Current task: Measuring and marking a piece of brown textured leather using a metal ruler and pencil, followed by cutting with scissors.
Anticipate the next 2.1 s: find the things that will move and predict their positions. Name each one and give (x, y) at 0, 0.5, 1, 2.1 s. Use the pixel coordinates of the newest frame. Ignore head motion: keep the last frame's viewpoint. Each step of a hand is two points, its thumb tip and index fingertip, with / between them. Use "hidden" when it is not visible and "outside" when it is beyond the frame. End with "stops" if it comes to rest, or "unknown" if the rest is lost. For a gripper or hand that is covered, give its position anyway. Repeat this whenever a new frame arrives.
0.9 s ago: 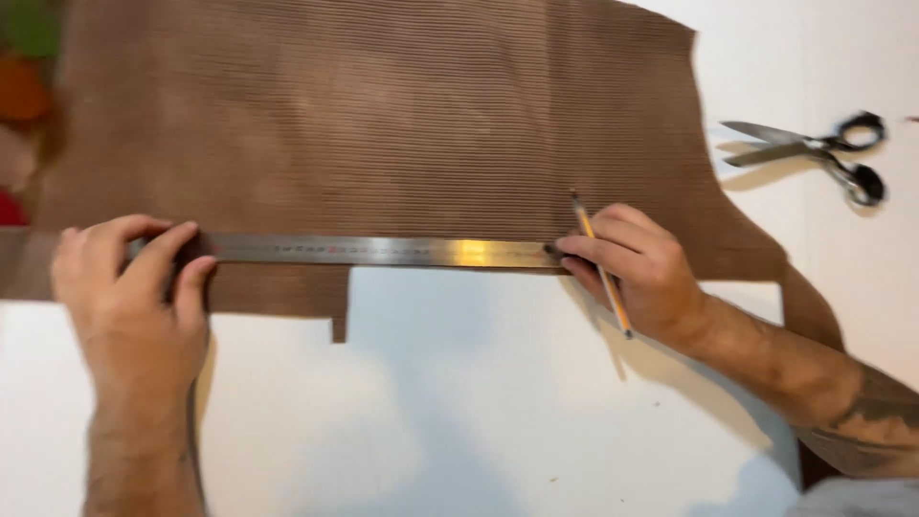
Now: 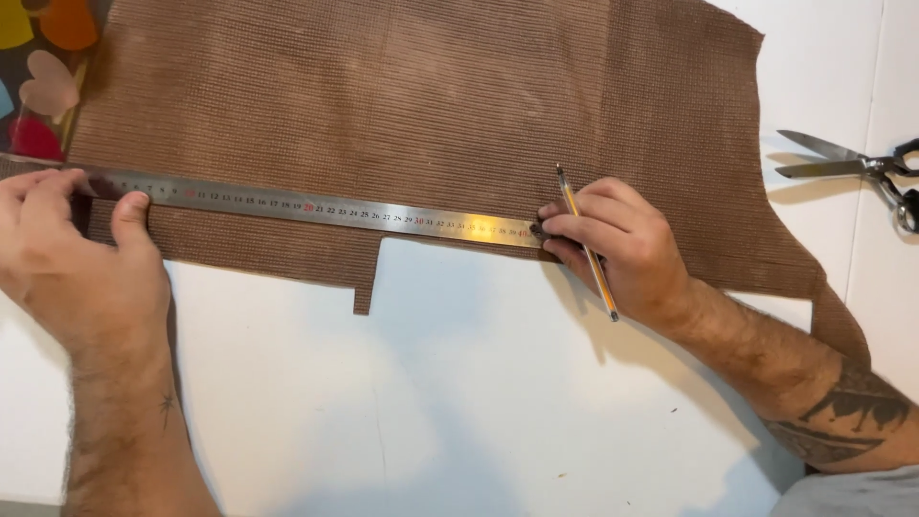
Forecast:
metal ruler: (316, 210) (321, 208) (327, 209) (336, 221)
clear plastic tool box with colored hearts: (43, 72) (43, 72) outside outside
left hand: (133, 190)/(86, 183) outside outside (30, 102)/outside
right hand: (544, 237)/(551, 229) (533, 252)/(538, 227) (537, 250)/(530, 238) (547, 263)/(544, 248)

